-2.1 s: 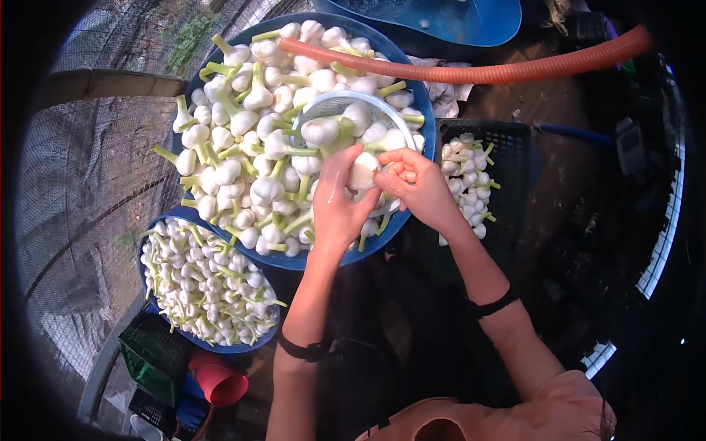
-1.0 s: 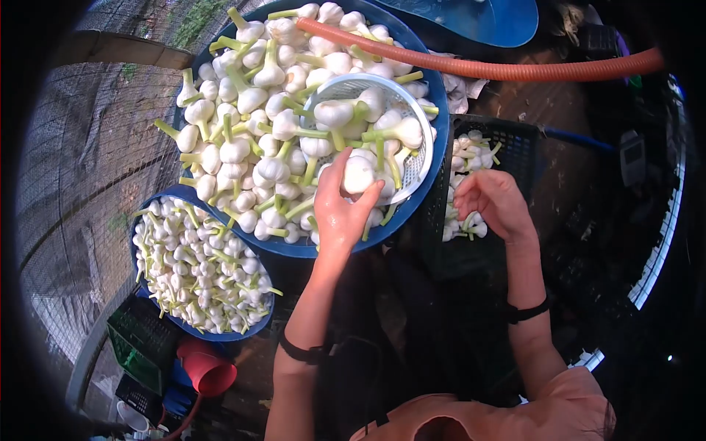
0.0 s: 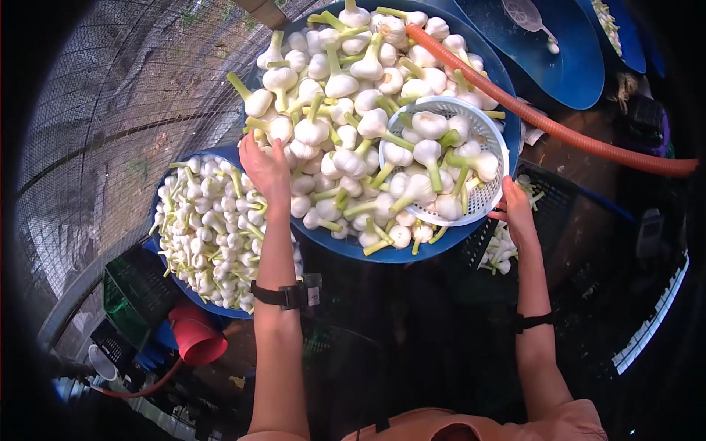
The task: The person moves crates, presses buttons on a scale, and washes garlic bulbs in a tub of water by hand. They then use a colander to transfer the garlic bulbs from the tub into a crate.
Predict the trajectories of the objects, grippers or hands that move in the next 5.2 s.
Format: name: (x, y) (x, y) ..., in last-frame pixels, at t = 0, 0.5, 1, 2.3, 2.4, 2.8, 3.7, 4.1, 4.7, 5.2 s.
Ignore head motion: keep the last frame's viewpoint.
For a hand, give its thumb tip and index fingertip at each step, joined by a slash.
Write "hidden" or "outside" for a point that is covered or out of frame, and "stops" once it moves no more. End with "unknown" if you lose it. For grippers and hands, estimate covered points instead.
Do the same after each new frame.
white plastic colander: (445, 160) (445, 160) (445, 160) (445, 160) (445, 160) (445, 160) (454, 160) (434, 144) (456, 171) (523, 216)
large garlic bulb with yellowish stem: (279, 129) (287, 144) (383, 205) (359, 197) (353, 191) (348, 192) (326, 189) (347, 192) (385, 200) (479, 250)
left hand: (274, 139)/(257, 133) (266, 145)/(265, 142) (358, 196)/(353, 193) (330, 197)/(336, 197) (326, 193)/(329, 194) (325, 194)/(321, 195) (328, 174)/(314, 165) (371, 157)/(340, 154) (370, 177)/(361, 159) (477, 219)/(460, 190)
right hand: (504, 177)/(491, 180) (402, 202)/(394, 195) (396, 218)/(403, 206) (585, 204)/(577, 196) (580, 201)/(585, 193) (589, 175)/(585, 173) (462, 215)/(493, 179) (440, 190)/(465, 157) (473, 225)/(472, 197) (524, 273)/(531, 246)

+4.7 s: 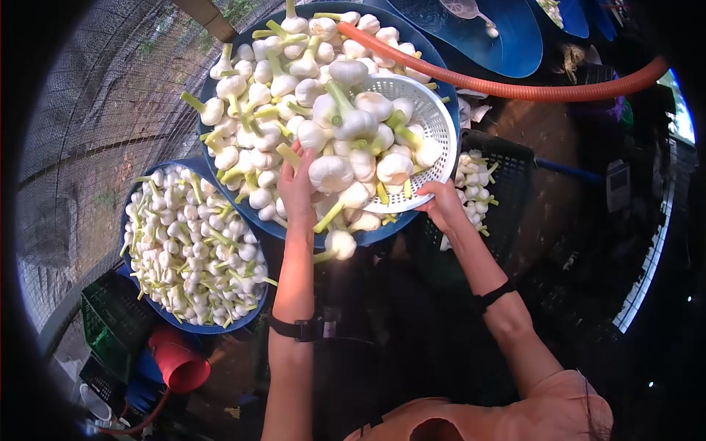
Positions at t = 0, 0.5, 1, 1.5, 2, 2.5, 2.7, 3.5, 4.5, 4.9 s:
white plastic colander: (397, 143) (472, 175) (542, 221) (524, 247) (540, 250) (531, 202) (484, 143) (375, 124) (392, 147) (450, 165)
large garlic bulb with yellowish stem: (329, 173) (423, 202) hidden hidden hidden hidden hidden hidden hidden hidden
left hand: (311, 152)/(304, 142) (416, 170)/(396, 150) (470, 229)/(452, 216) (463, 245)/(450, 226) (481, 230)/(484, 209) (473, 252)/(475, 242) (378, 217)/(355, 209) (306, 160)/(320, 178) (384, 133)/(362, 125) (474, 169)/(452, 140)
right hand: (421, 189)/(417, 166) (486, 230)/(488, 205) (537, 259)/(564, 251) (525, 286)/(548, 270) (535, 293)/(555, 284) (538, 253)/(557, 236) (514, 204)/(541, 167) (409, 159)/(406, 114) (428, 189)/(430, 165) (474, 221)/(477, 201)

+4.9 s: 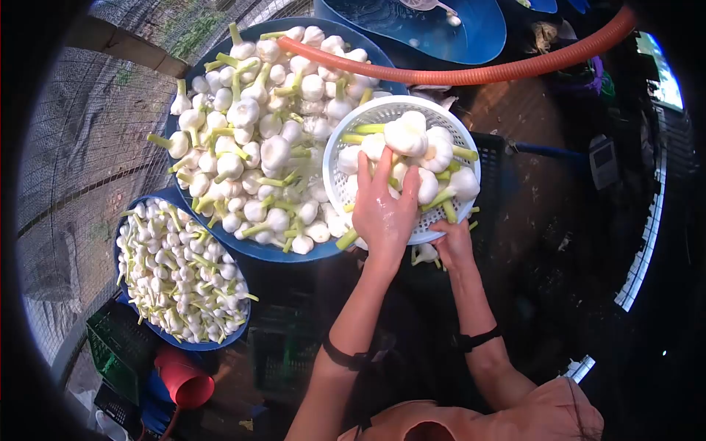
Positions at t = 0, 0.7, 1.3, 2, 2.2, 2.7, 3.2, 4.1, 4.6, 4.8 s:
white plastic colander: (402, 169) (517, 195) (525, 209) (334, 139) (338, 131) (350, 133) (346, 146) (484, 201) (497, 234) (509, 238)
left hand: (414, 174)/(387, 147) (444, 195)/(420, 184) (451, 231)/(458, 214) (294, 175)/(291, 187) (309, 176)/(295, 182) (300, 201)/(295, 179) (292, 215)/(272, 193) (423, 228)/(415, 205) (454, 231)/(429, 217) (447, 233)/(423, 221)
right hand: (433, 223)/(435, 202) (517, 239)/(546, 228) (528, 263)/(555, 244) (370, 173)/(370, 135) (372, 168)/(375, 130) (370, 158)/(377, 128) (381, 167)/(380, 135) (500, 257)/(507, 232) (508, 274)/(533, 253) (518, 281)/(541, 259)

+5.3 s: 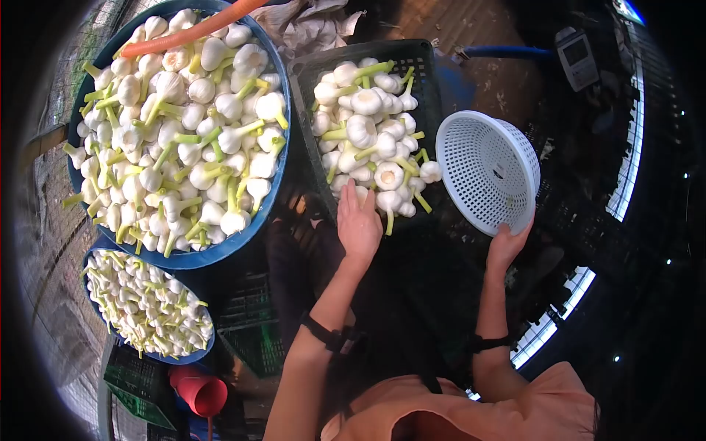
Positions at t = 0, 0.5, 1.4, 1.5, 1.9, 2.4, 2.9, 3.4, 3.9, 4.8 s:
white plastic colander: (489, 172) (286, 78) (235, 107) (236, 113) (271, 130) (460, 150) (479, 148) (499, 166) (305, 138) (212, 138)
dark green plastic crate: (370, 135) (370, 135) (370, 135) (370, 135) (370, 135) (370, 135) (370, 135) (370, 135) (370, 135) (386, 143)
left hand: (369, 211)/(366, 189) (243, 199)/(221, 190) (181, 160)/(173, 162) (184, 165)/(169, 165) (220, 176)/(182, 164) (429, 178)/(400, 132) (330, 122)/(301, 87) (356, 133)/(351, 92) (352, 210)/(346, 185) (363, 65)/(348, 44)
right hand: (504, 226)/(531, 201) (357, 142)/(365, 62) (252, 121)/(243, 68) (257, 134)/(252, 75) (305, 193)/(315, 126) (490, 227)/(530, 182) (496, 201)/(527, 174) (506, 220)/(513, 202) (402, 207)/(389, 178) (393, 216)/(398, 222)

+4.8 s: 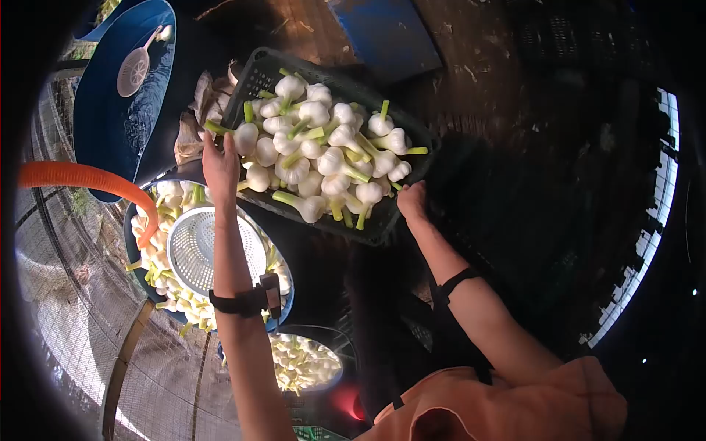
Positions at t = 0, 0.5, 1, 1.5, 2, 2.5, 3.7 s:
dark green plastic crate: (322, 149) (323, 151) (352, 122) (418, 12) (399, 22) stops
left hand: (230, 137)/(214, 132) (229, 121)/(222, 108) (238, 106)/(244, 100) outside outside (325, 1)/outside (269, 221)/(263, 219)
right hand: (402, 188)/(414, 186) (398, 189)/(406, 183) (453, 147)/(459, 150) (500, 44)/(499, 46) (468, 41)/(468, 44) (491, 73)/(487, 79) (346, 96)/(360, 104)

